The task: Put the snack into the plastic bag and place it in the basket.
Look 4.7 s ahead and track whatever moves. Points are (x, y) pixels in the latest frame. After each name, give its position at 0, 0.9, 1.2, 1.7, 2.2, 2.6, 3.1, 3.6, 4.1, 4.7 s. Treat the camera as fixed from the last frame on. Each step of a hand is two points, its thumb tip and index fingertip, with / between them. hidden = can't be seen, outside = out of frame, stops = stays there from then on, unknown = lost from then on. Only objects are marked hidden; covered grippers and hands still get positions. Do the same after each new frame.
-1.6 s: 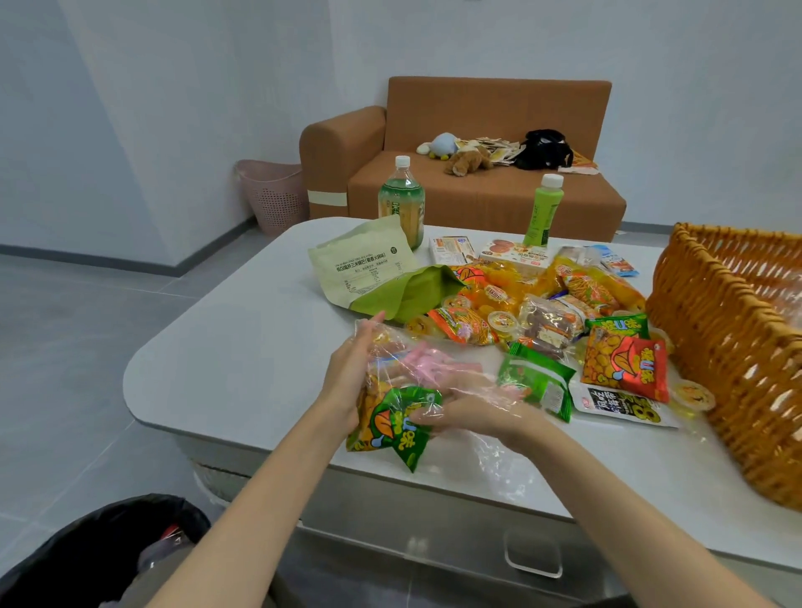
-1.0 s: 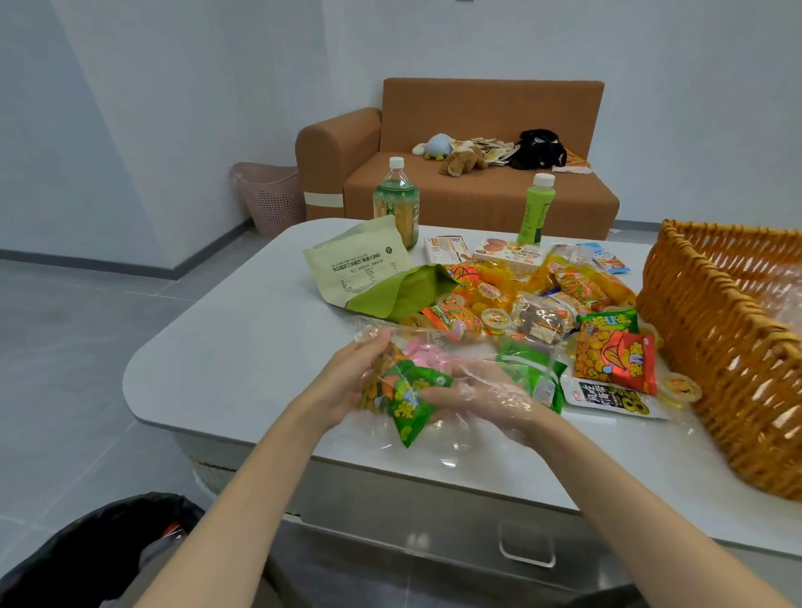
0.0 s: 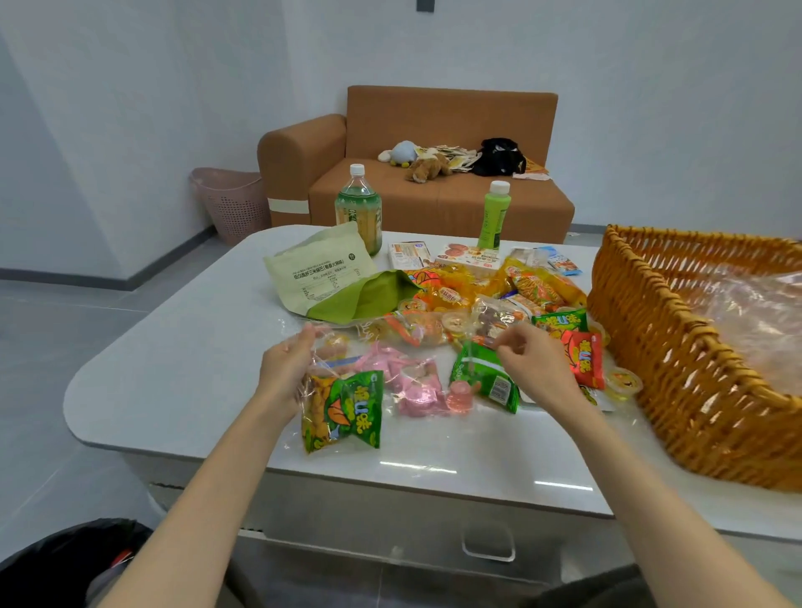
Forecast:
clear plastic bag: (395, 382) (383, 386) (382, 388) (384, 387) (392, 395) (400, 395) (380, 391) (399, 401) (391, 397) (415, 374)
green snack packet: (342, 410) (346, 413) (353, 418) (352, 418) (363, 433) (367, 435) (363, 428) (371, 439) (348, 440) (380, 423)
green snack packet: (485, 377) (532, 353) (487, 366) (462, 344) (390, 373) (371, 371) (361, 370) (381, 376) (362, 383) (390, 367)
left hand: (318, 322)/(332, 331) (320, 328)/(333, 339) (330, 340)/(341, 346) (317, 337)/(336, 346) (359, 336)/(372, 351) (369, 329)/(383, 349) (345, 325)/(358, 338) (358, 329)/(380, 333) (339, 322)/(351, 322) (378, 338)/(392, 354)
right hand: (497, 346)/(487, 340) (523, 315)/(529, 312) (490, 334)/(495, 339) (483, 330)/(492, 339) (420, 381)/(416, 378) (401, 380)/(406, 372) (392, 378)/(387, 370) (390, 387)/(379, 379) (368, 394)/(370, 405) (403, 397)/(389, 377)

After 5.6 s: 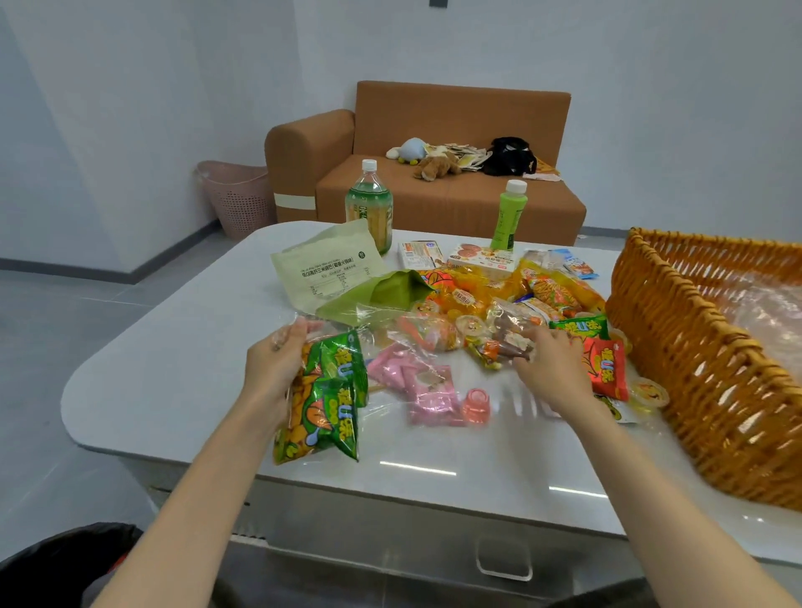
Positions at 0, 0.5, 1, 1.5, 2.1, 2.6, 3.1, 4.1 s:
clear plastic bag: (370, 382) (415, 382) (411, 373) (421, 392) (445, 390) (452, 389) (455, 367) (464, 396)
green snack packet: (317, 424) (380, 421) (372, 407) (373, 431) (412, 445) (416, 442) (406, 412) (431, 447)
green snack packet: (332, 364) (401, 366) (383, 353) (396, 372) (433, 381) (432, 379) (429, 357) (436, 391)
red snack packet: (601, 367) (579, 358) (604, 338) (538, 375) (483, 370) (450, 346) (464, 326) (465, 362)
left hand: (306, 318)/(324, 324) (377, 320)/(389, 330) (353, 306)/(367, 320) (373, 319)/(391, 330) (430, 352)/(430, 337) (436, 374)/(425, 358) (419, 352)/(409, 341) (431, 356)/(426, 334)
right hand: (517, 356)/(525, 331) (552, 364)/(617, 333) (571, 316)/(598, 307) (501, 343)/(499, 341) (462, 339)/(442, 330) (461, 364)/(448, 380) (463, 344)/(447, 354) (456, 348)/(440, 345)

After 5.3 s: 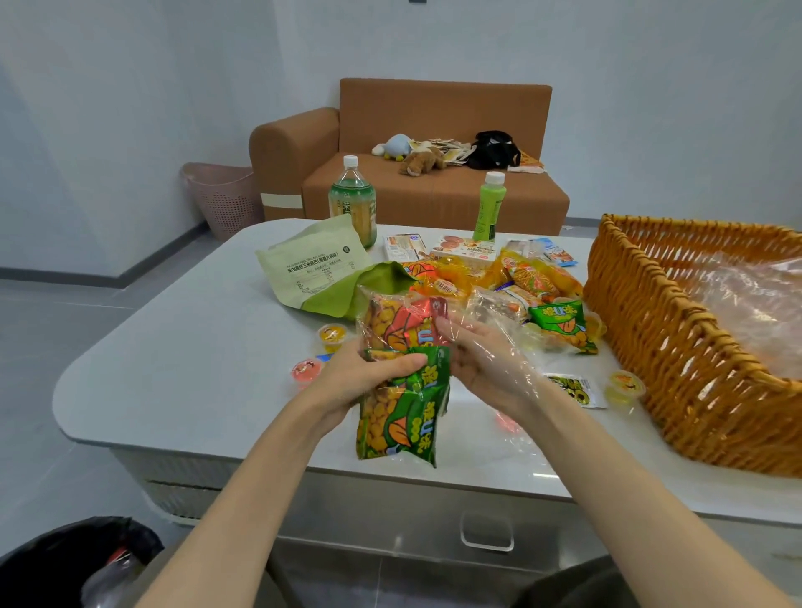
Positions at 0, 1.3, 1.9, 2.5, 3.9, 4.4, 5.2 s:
clear plastic bag: (439, 370) (439, 325) (413, 325) (374, 343) (399, 405) (387, 397) (398, 389)
green snack packet: (399, 421) (416, 369) (385, 367) (352, 397) (363, 439) (349, 426) (371, 424)
green snack packet: (414, 370) (422, 323) (392, 322) (364, 347) (373, 384) (359, 375) (376, 370)
red snack packet: (406, 323) (394, 291) (364, 289) (325, 310) (354, 345) (340, 343) (370, 340)
green snack packet: (563, 325) (553, 320) (578, 262) (460, 324) (440, 422) (417, 414) (425, 406)
left hand: (427, 365)/(419, 343) (419, 314)/(412, 311) (389, 311)/(382, 305) (352, 334)/(363, 334) (368, 360)/(376, 364) (353, 351)/(342, 358) (392, 352)/(385, 328)
right hand: (432, 322)/(417, 321) (545, 332)/(577, 317) (551, 275)/(593, 259) (466, 317)/(467, 308) (434, 404)/(430, 392) (409, 397)/(426, 395) (468, 328)/(472, 314)

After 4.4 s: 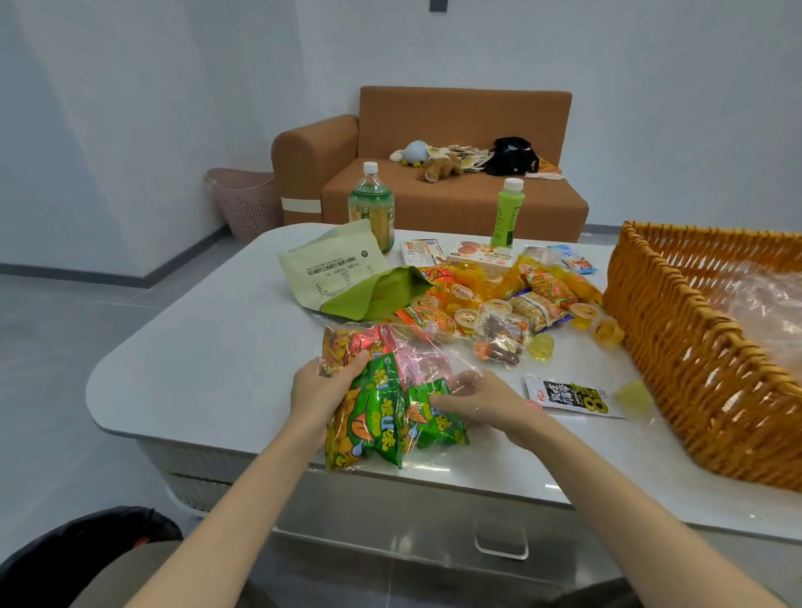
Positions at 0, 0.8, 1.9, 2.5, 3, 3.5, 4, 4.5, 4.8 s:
green snack packet: (366, 426) (388, 424) (378, 420) stops
green snack packet: (376, 376) (394, 372) (389, 378) (388, 377) (388, 377) (388, 377) (388, 377) (390, 375) (395, 370)
red snack packet: (358, 345) (389, 342) (393, 344) (381, 341) hidden hidden hidden (394, 345) (392, 346)
red snack packet: (439, 276) (439, 276) (429, 274) (433, 222) (405, 337) (421, 314) (445, 324) (526, 348) (530, 353)
left hand: (371, 353)/(360, 359) (409, 355)/(403, 331) (407, 303)/(409, 297) (390, 273)/(377, 248) (382, 313)/(383, 317) (377, 302)/(382, 305) (420, 315)/(411, 310) (394, 325)/(393, 310) (431, 354)/(410, 325)
right hand: (425, 399)/(442, 398) (485, 333)/(489, 319) (428, 270)/(432, 269) (438, 209)/(436, 209) (402, 316)/(398, 315) (431, 309)/(422, 309) (457, 313)/(449, 305) (532, 324)/(539, 339) (546, 331)/(549, 342)

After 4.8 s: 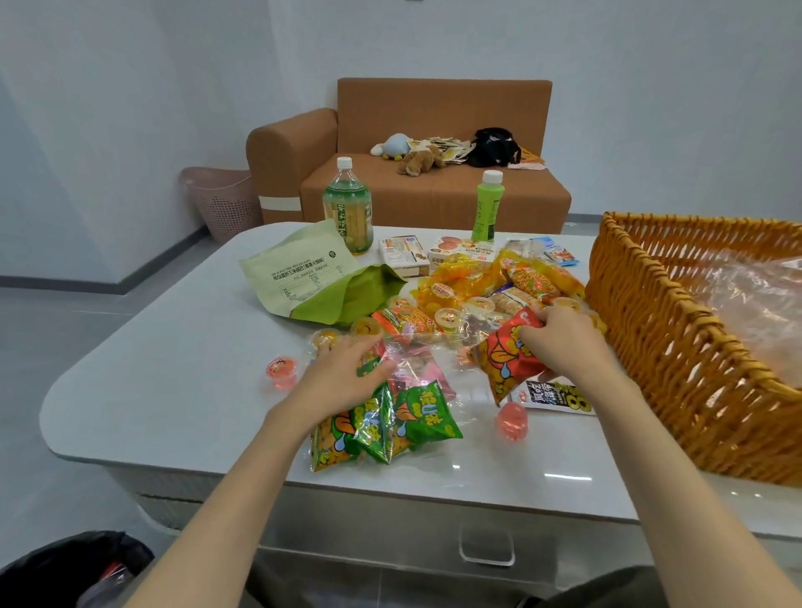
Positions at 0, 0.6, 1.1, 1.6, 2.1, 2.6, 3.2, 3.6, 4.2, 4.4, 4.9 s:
clear plastic bag: (388, 404) (389, 404) (388, 404) (388, 411) (377, 420) (348, 400) (338, 402) (328, 409) (330, 405) (335, 403) (336, 401)
green snack packet: (351, 430) (350, 433) (345, 440) (339, 450) (336, 441) (316, 386) (301, 390) (293, 391) (295, 386) stops
green snack packet: (372, 376) (367, 383) (366, 386) (365, 401) (353, 394) (346, 367) (335, 368) (337, 375) (342, 374) stops
red snack packet: (367, 352) (363, 354) (360, 356) (355, 363) (353, 360) (333, 343) (345, 351) (357, 368) (362, 363) stops
green snack packet: (424, 416) (423, 424) (420, 430) (417, 442) (374, 462) (357, 455) (318, 438) (299, 445) (302, 444) (306, 441) (305, 429)
red snack packet: (510, 353) (423, 367) (412, 371) (412, 382) (398, 410) (386, 393) (369, 418) (355, 440) (357, 439) (361, 436) (361, 419)
left hand: (406, 360)/(386, 328) (389, 371)/(380, 332) (403, 402)/(379, 338) (395, 428)/(392, 350) (347, 426)/(375, 372) (364, 503)/(404, 431) (310, 488)/(331, 475) (266, 486)/(285, 480) (261, 446)/(251, 492) (268, 448)/(249, 488) (283, 485)/(306, 461)
right hand: (525, 330)/(529, 341) (446, 361)/(437, 365) (430, 362)/(430, 370) (471, 343)/(466, 341) (411, 398)/(442, 411) (426, 383)/(438, 360) (437, 441)/(399, 413) (398, 451)/(378, 456) (399, 439)/(414, 461) (406, 439)/(422, 424) (362, 470)/(338, 444)

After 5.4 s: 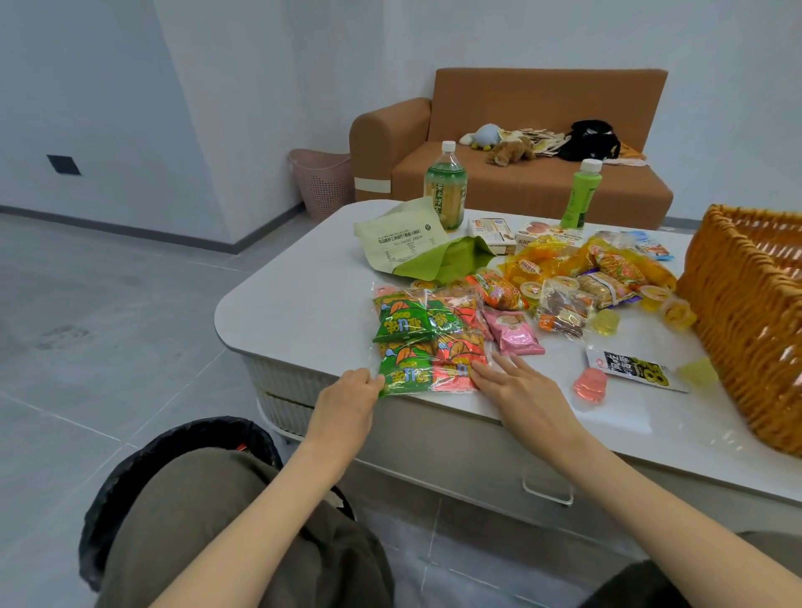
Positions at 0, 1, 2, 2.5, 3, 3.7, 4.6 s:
clear plastic bag: (430, 341) (429, 341) (448, 363) (462, 365) (572, 250) outside (776, 235)
green snack packet: (403, 320) hidden (434, 351) (428, 378) (527, 287) outside hidden
green snack packet: (441, 316) hidden hidden (452, 341) (546, 227) outside hidden
red snack packet: (461, 310) hidden (431, 313) (439, 316) (529, 192) outside hidden
green snack packet: (406, 366) hidden (462, 398) (491, 399) (627, 294) outside (788, 258)
red snack packet: (459, 361) (444, 377) (486, 339) (506, 343) (635, 210) outside (757, 213)
left hand: (363, 389)/(380, 363) (424, 305)/(419, 286) (418, 316)/(402, 297) (450, 340)/(424, 337) (538, 245)/(491, 231) outside/(774, 183) (745, 256)/(739, 236)
right hand: (512, 413)/(479, 379) (440, 308)/(435, 292) (485, 356)/(490, 337) (484, 379)/(528, 336) (626, 248)/(638, 234) outside outside/(799, 186)

